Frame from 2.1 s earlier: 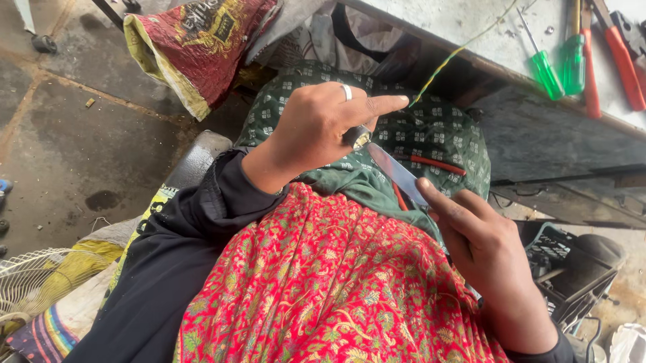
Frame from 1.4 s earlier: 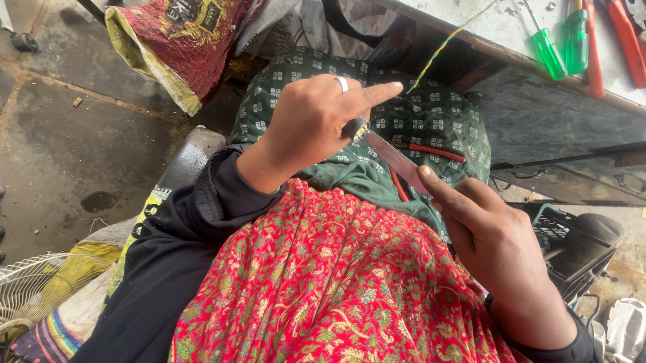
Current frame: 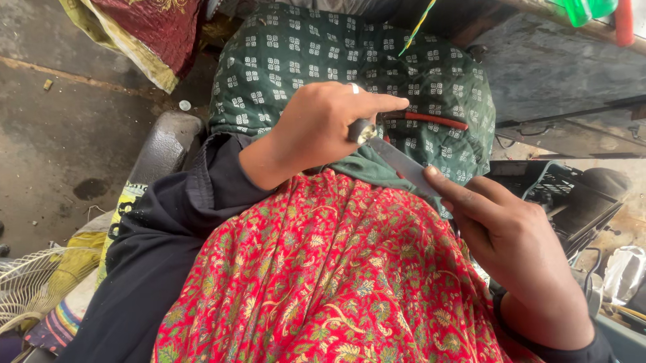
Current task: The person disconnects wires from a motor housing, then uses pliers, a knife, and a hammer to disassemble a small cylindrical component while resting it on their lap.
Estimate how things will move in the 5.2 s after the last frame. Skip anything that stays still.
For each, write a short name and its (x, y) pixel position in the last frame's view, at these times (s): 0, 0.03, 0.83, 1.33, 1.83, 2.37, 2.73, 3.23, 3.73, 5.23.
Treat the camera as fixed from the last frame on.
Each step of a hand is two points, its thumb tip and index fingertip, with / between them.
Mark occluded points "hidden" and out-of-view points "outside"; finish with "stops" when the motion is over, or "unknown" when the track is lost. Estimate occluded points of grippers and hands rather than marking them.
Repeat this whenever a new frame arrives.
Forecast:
small dark cylindrical capacitor: (362, 131) (364, 132) (367, 153) (369, 159) (367, 164) (367, 170) (372, 171) (369, 182) (365, 175) (368, 165)
steel-bladed knife: (412, 172) (413, 173) (383, 181) (421, 194) (410, 188) (421, 191) (418, 190) (416, 190) (414, 194) (424, 187)
left hand: (369, 126)/(405, 100) (369, 127)/(403, 103) (378, 165)/(398, 145) (384, 162)/(412, 149) (371, 177)/(401, 167) (375, 186)/(398, 176) (374, 189)/(385, 180) (375, 199)/(382, 191) (375, 196)/(391, 185) (382, 181)/(394, 177)
right hand: (454, 213)/(430, 168) (454, 213)/(429, 168) (408, 221)/(401, 198) (434, 220)/(437, 185) (433, 214)/(423, 181) (445, 216)/(436, 185) (457, 219)/(435, 184) (449, 210)/(427, 179) (432, 215)/(422, 190) (454, 215)/(442, 179)

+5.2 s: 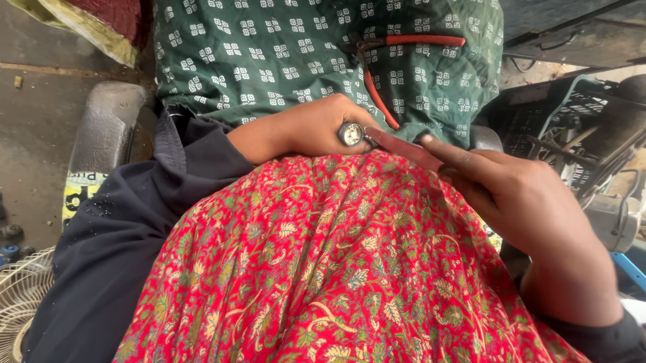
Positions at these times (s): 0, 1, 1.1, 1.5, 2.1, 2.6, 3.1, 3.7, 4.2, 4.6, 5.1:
small dark cylindrical capacitor: (350, 133) (355, 160) (354, 159) (343, 129) (347, 87) (342, 80) (321, 37) (327, 89) (337, 100) (339, 132) (330, 105)
steel-bladed knife: (414, 153) (402, 165) (402, 164) (391, 156) (393, 108) (404, 105) (388, 107) (395, 119) (393, 123) (385, 143) (374, 129)
left hand: (367, 150)/(380, 144) (348, 171)/(360, 163) (348, 169)/(363, 161) (362, 145)/(381, 132) (368, 99)/(374, 81) (357, 96)/(363, 78) (327, 53)/(329, 26) (357, 78)/(367, 60) (342, 101)/(369, 75) (332, 130)/(353, 121) (352, 120)/(370, 87)
right hand: (448, 181)/(433, 142) (429, 176)/(407, 155) (433, 177)/(405, 155) (415, 174)/(396, 152) (422, 141)/(409, 108) (427, 136)/(419, 99) (419, 143)/(408, 106) (429, 157)/(416, 123) (437, 163)/(408, 127) (409, 169)/(393, 146) (391, 165)/(384, 139)

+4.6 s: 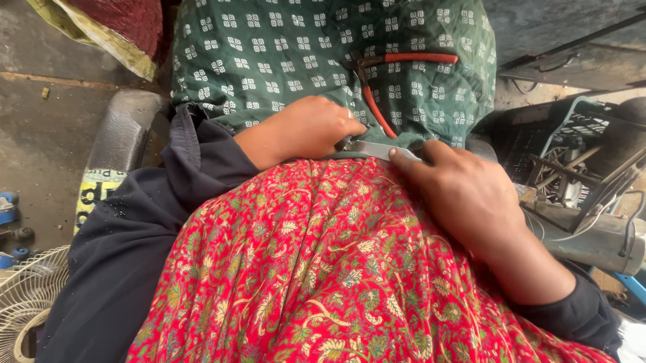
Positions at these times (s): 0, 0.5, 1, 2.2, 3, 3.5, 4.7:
small dark cylindrical capacitor: (344, 142) (335, 116) (347, 145) (340, 103) (327, 77) (295, 81) (324, 136)
steel-bladed knife: (388, 152) (379, 140) (389, 155) hidden outside outside hidden
left hand: (338, 140)/(359, 132) (356, 130)/(374, 99) (351, 157)/(383, 124) (361, 117)/(360, 40) (337, 87)/(337, 60) (311, 83)/(320, 85) (302, 98)/(370, 76)
right hand: (412, 178)/(396, 155) (394, 174)/(388, 149) (419, 180)/(394, 156) (472, 143)/(473, 119) outside outside (341, 140)/(340, 131)

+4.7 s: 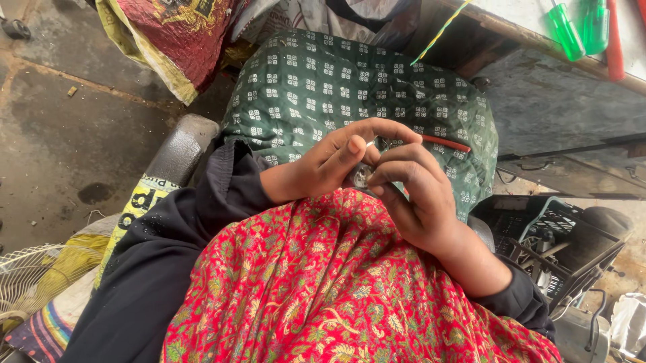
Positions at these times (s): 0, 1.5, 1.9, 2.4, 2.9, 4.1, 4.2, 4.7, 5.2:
small dark cylindrical capacitor: (362, 175) (359, 128) (365, 136) (350, 127) outside outside outside outside outside
dark-handled hammer: outside outside outside outside outside outside outside (581, 0) (513, 21)
left hand: (355, 143)/(405, 135) (360, 136)/(376, 118) (368, 151)/(379, 127) (356, 143)/(359, 114) outside outside outside outside outside
right hand: (374, 181)/(377, 174) (607, 78)/(611, 74) (615, 55)/(615, 48) (638, 56)/outside outside (525, 6)/(532, 13) outside/(555, 23) outside (477, 3)/(480, 4)

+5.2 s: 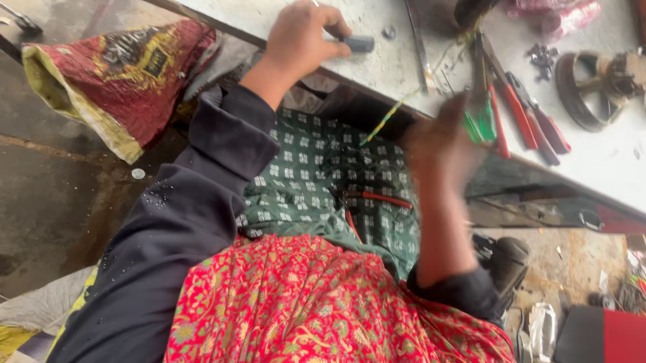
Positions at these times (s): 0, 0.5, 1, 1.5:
small dark cylindrical capacitor: (356, 43) (366, 36) (351, 59) (353, 56)
dark-handled hammer: (451, 116) (419, 61) (438, 90) (512, 79)
right hand: (426, 102)/(426, 101) (414, 115)/(431, 86) (421, 146)/(449, 113) (455, 125)/(467, 106)

